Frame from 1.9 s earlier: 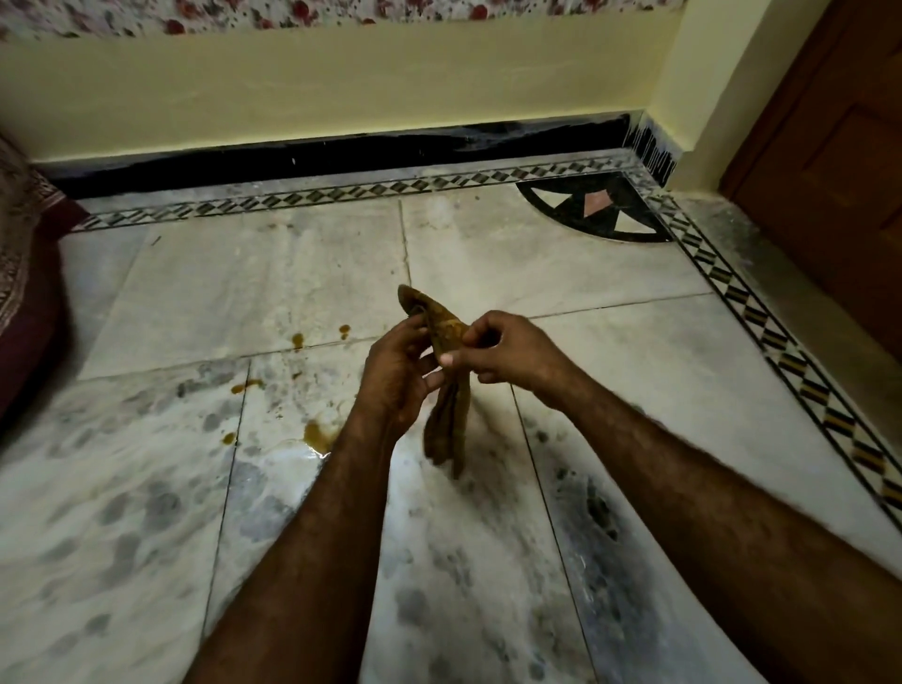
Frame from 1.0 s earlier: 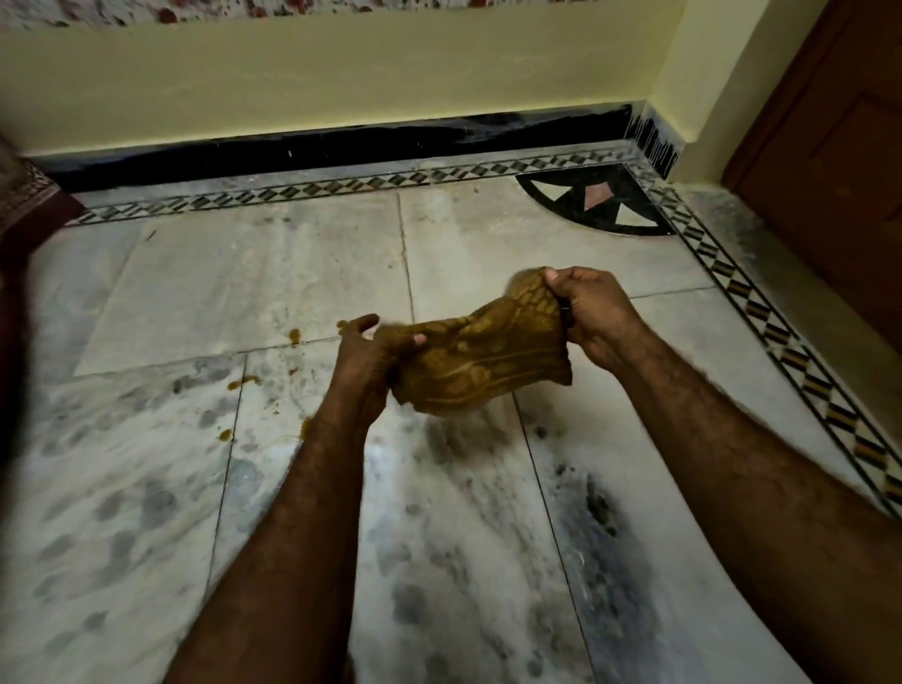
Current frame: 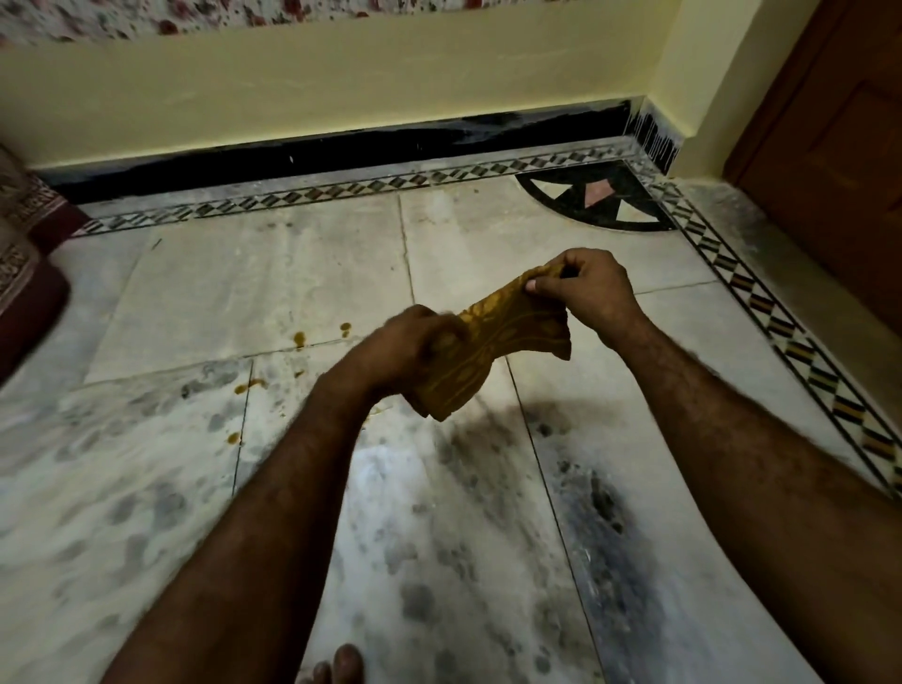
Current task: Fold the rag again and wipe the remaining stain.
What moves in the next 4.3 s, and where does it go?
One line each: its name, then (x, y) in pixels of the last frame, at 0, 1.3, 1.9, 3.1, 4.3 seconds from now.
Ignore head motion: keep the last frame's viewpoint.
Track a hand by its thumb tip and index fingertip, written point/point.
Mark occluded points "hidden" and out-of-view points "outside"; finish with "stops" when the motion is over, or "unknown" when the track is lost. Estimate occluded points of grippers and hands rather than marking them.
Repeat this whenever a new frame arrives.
mustard yellow patterned rag: (490, 333) (480, 367) (491, 386) (468, 362) (360, 422)
left hand: (440, 354)/(457, 335) (490, 409)/(508, 373) (453, 400)/(446, 372) (413, 428)/(399, 397) (331, 472)/(310, 444)
right hand: (529, 283)/(542, 281) (496, 358)/(482, 361) (479, 393)/(489, 365) (455, 369)/(457, 337) (341, 444)/(331, 407)

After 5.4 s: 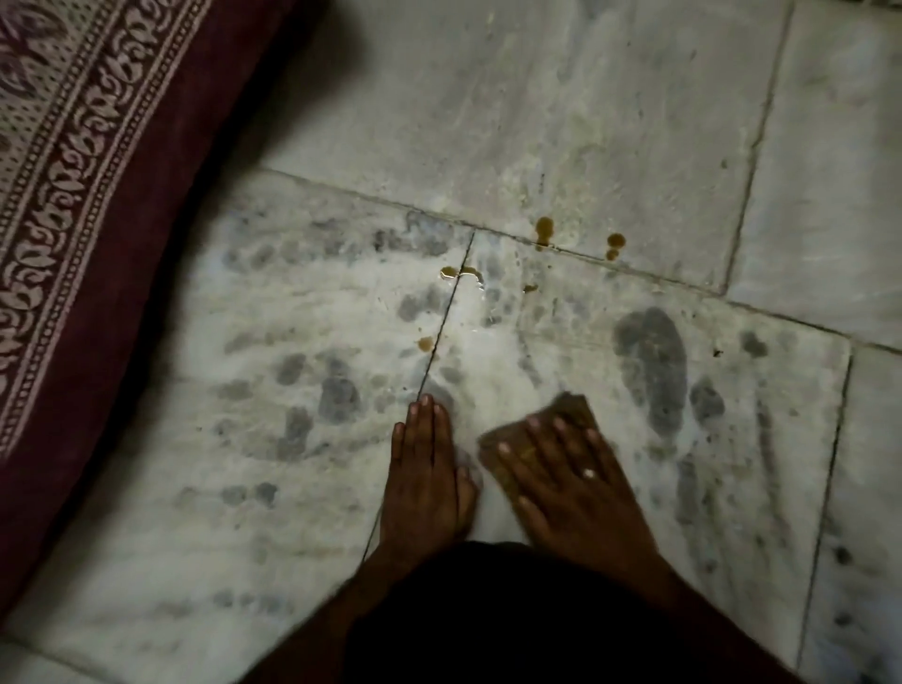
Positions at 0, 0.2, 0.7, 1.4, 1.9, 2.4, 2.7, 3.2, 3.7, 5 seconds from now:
mustard yellow patterned rag: (547, 454) (622, 390) (531, 375) (459, 354) (433, 308) (445, 302) (467, 248) (554, 234) (554, 237) (800, 392)
left hand: (459, 462)/(434, 411) (461, 461)/(438, 412) (408, 394)/(385, 351) (401, 382)/(379, 346) (387, 339)/(368, 307) (402, 348)/(384, 300) (418, 350)/(408, 307) (483, 308)/(475, 271) (497, 326)/(491, 279) (630, 355)/(638, 314)
right hand: (529, 487)/(514, 437) (586, 396)/(604, 342) (507, 390)/(502, 338) (432, 377)/(419, 330) (412, 337)/(396, 288) (419, 347)/(401, 304) (440, 260)/(433, 211) (523, 238)/(531, 193) (525, 243)/(530, 196) (768, 399)/(785, 355)

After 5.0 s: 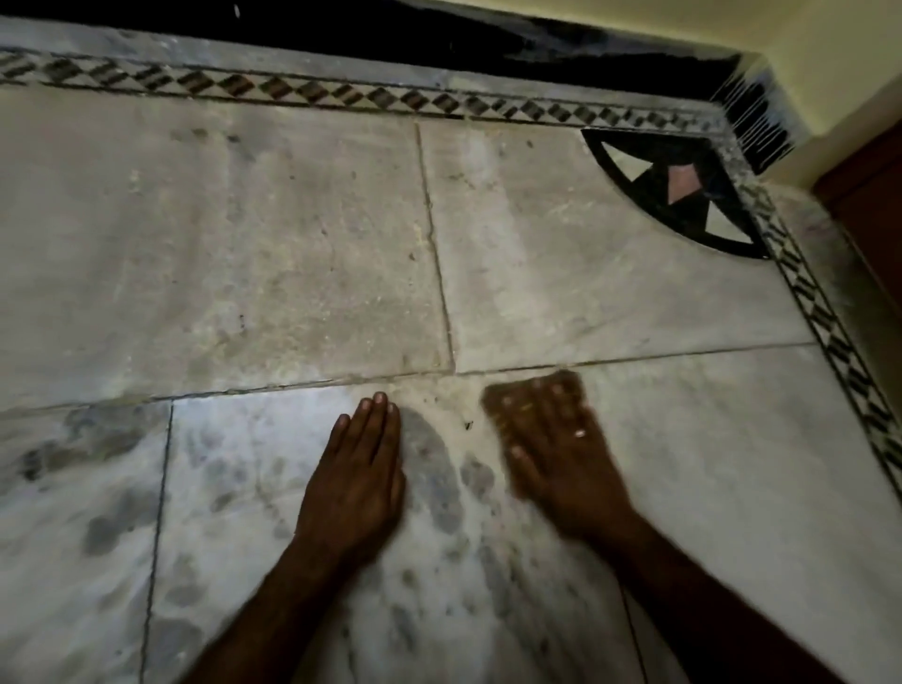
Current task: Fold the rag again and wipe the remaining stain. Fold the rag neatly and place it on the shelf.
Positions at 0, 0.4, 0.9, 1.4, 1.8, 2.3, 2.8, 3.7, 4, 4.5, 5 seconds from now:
mustard yellow patterned rag: (541, 427) (421, 532) (497, 515) (514, 515) (509, 511) (493, 461) (518, 408) (518, 389) (526, 381) (552, 350) hidden
left hand: (392, 460)/(389, 412) (351, 464)/(358, 415) (415, 549)/(411, 487) (504, 568)/(494, 552) (462, 487)/(466, 500) (407, 370)/(474, 374) (467, 412)/(425, 305) (473, 294)/(464, 322) (504, 344)/(502, 345) (506, 334)/(516, 304) unknown
right hand: (521, 445)/(519, 398) (376, 565)/(386, 506) (467, 544)/(463, 478) (644, 498)/(626, 442) (516, 543)/(534, 405) (542, 478)/(499, 409) (553, 377)/(570, 335) (555, 388)/(548, 331) (565, 347)/(556, 333) (604, 310)/(618, 270) unknown

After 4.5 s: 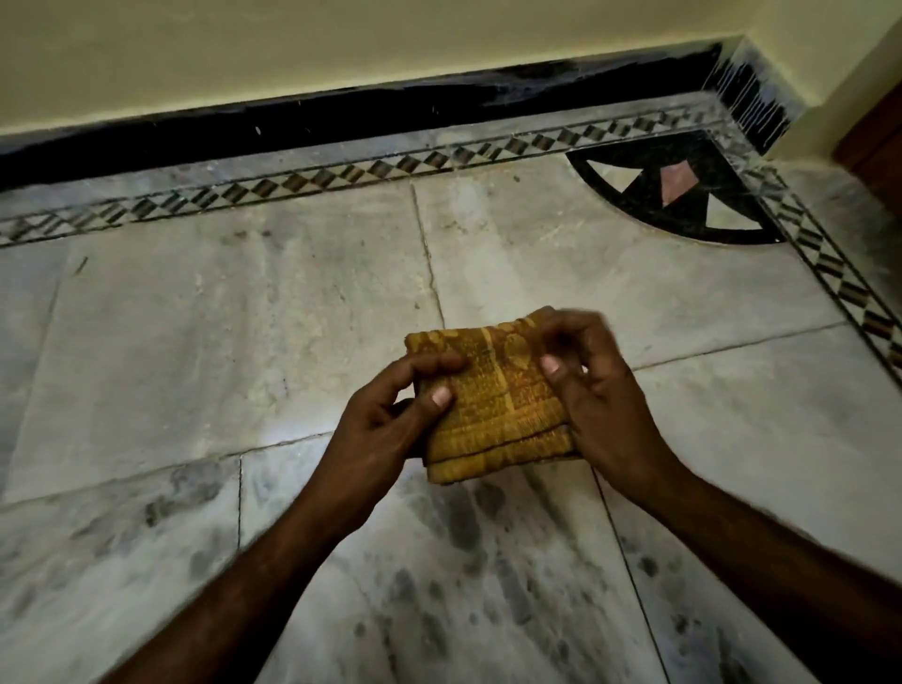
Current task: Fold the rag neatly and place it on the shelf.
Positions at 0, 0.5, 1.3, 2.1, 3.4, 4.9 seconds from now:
mustard yellow patterned rag: (493, 398) (646, 59) hidden hidden hidden hidden
left hand: (449, 392)/(459, 365) (479, 119)/outside unknown
right hand: (541, 355)/(537, 326) (825, 99)/outside unknown

